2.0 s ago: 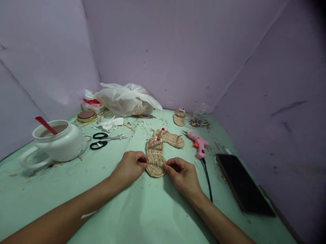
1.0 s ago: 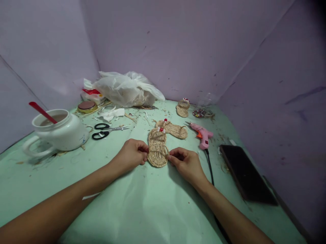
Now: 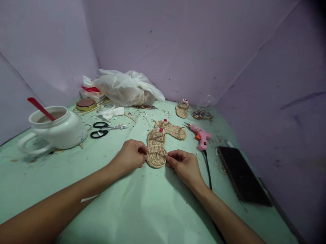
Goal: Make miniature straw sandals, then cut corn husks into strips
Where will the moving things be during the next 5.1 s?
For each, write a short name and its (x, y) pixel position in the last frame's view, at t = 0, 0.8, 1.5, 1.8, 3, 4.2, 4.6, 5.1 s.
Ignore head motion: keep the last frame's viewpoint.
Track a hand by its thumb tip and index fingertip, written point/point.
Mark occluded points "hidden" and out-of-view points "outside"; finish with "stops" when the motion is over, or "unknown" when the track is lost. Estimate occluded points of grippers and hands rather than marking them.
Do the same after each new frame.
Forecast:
short braided straw strand: (155, 146) (154, 147) (154, 147) (155, 147) (154, 151) (154, 153) (155, 154) (143, 162)
left hand: (145, 158)/(148, 158) (145, 158)/(148, 158) (145, 157)/(148, 158) (147, 157)/(149, 158) (142, 162)/(147, 163) (144, 163)/(145, 167) (144, 165)/(143, 169) (124, 163)/(122, 166)
right hand: (165, 156)/(165, 158) (165, 156)/(166, 158) (168, 159)/(165, 157) (167, 159)/(165, 157) (170, 159)/(165, 157) (167, 162)/(164, 160) (168, 163)/(164, 159) (171, 163)/(172, 164)

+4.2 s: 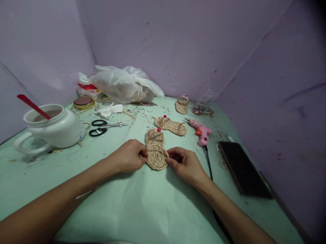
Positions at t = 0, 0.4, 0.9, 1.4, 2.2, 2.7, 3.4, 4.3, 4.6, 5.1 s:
short braided straw strand: (154, 150) (155, 150) (143, 159) (136, 174) (153, 162) (154, 163) (148, 156) (155, 154) (159, 160) (154, 150)
left hand: (144, 160)/(145, 164) (144, 162)/(143, 166) (124, 161)/(121, 163) (147, 150)/(144, 154) (163, 165)/(155, 176) (161, 166)/(157, 177) (158, 157)/(152, 167) (155, 156)/(151, 164) (161, 162)/(161, 170) (144, 157)/(145, 162)
right hand: (167, 159)/(165, 156) (168, 160)/(165, 156) (171, 160)/(172, 160) (164, 177)/(165, 176) (163, 164)/(163, 163) (167, 166)/(163, 164) (170, 174)/(174, 181) (169, 156)/(167, 155) (168, 162)/(162, 162) (168, 156)/(171, 155)

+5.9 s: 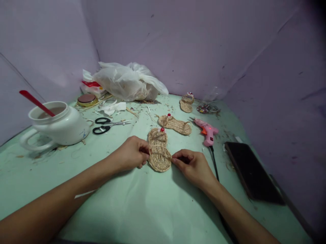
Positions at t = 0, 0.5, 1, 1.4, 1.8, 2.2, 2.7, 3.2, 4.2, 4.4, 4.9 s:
short braided straw strand: (157, 148) (158, 148) (161, 147) (160, 149) (159, 148) (159, 154) (157, 155) (156, 155) (157, 157) (157, 157) (156, 160)
right hand: (172, 160)/(171, 162) (173, 161)/(170, 161) (173, 160)/(170, 160) (174, 163)/(172, 164) (172, 159)/(167, 155) (174, 159)/(174, 161) (171, 159)/(173, 162) stops

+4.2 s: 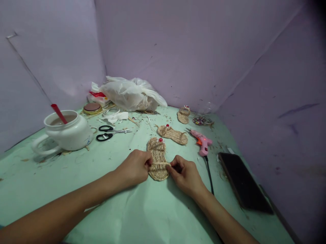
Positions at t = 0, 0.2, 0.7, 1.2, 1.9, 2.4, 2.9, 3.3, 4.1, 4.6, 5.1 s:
short braided straw strand: (156, 163) (156, 163) (156, 167) (147, 185) (145, 175) stops
left hand: (145, 168)/(149, 170) (145, 168)/(148, 170) (145, 169)/(148, 170) (126, 176)/(129, 181) (131, 140)/(135, 145) (148, 157)/(146, 165) (148, 157)/(147, 163) (149, 158)/(143, 168) (116, 131)/(115, 131) (113, 134)/(115, 130) (117, 134)/(116, 132)
right hand: (168, 167)/(172, 171) (168, 166)/(172, 170) (168, 169)/(170, 171) (170, 188)/(170, 189) (189, 151)/(188, 157) (197, 150)/(199, 151) (205, 147)/(207, 148) (201, 143)/(204, 143) (165, 169)/(172, 165) (167, 164)/(169, 160) (173, 156)/(174, 152)

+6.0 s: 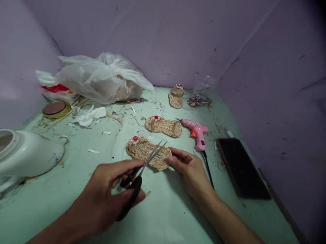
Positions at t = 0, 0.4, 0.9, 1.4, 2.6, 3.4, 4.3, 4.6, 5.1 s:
miniature straw sandal with red bead: (149, 153) (148, 154) (149, 155) (149, 155) (147, 156) (147, 155) (142, 154) (149, 149) (153, 151)
black-handled scissors: (141, 169) (145, 171) (143, 170) (130, 157) (151, 174) (151, 171) (155, 163) (157, 165) (126, 155)
left hand: (138, 189)/(144, 169) (147, 185)/(150, 171) (130, 181)/(144, 172) (118, 170)/(132, 160) (145, 175)/(158, 177) (144, 170)/(163, 180) (151, 160)/(169, 173) (152, 163)/(167, 173) unknown
right hand: (167, 157)/(169, 149) (171, 154)/(174, 144) (193, 152)/(185, 151) (215, 161)/(211, 168) (163, 156)/(168, 155) (162, 156)/(167, 158) (159, 160)/(164, 161) (165, 154)/(169, 155) (168, 151)/(171, 150)

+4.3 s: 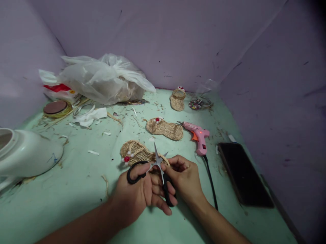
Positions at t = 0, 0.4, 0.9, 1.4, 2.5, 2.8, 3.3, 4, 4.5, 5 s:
miniature straw sandal with red bead: (143, 157) (150, 152) (154, 154) (152, 155) (149, 151) (150, 151) (149, 148) (154, 152) (158, 154) (158, 156)
short braided straw strand: (106, 186) (106, 186) (106, 186) hidden (165, 156) (166, 157) (166, 152) (170, 154) (172, 164) (172, 167)
black-handled scissors: (155, 166) (157, 169) (127, 158) (101, 148) stops
right hand: (160, 164)/(165, 165) (166, 157)/(169, 158) (169, 154)/(172, 153) (169, 153)/(170, 153) (169, 155)/(170, 155) (168, 156)/(171, 157) (168, 157)/(171, 157) (172, 154)/(172, 156) (171, 163)/(170, 163) (175, 169)/(171, 171)

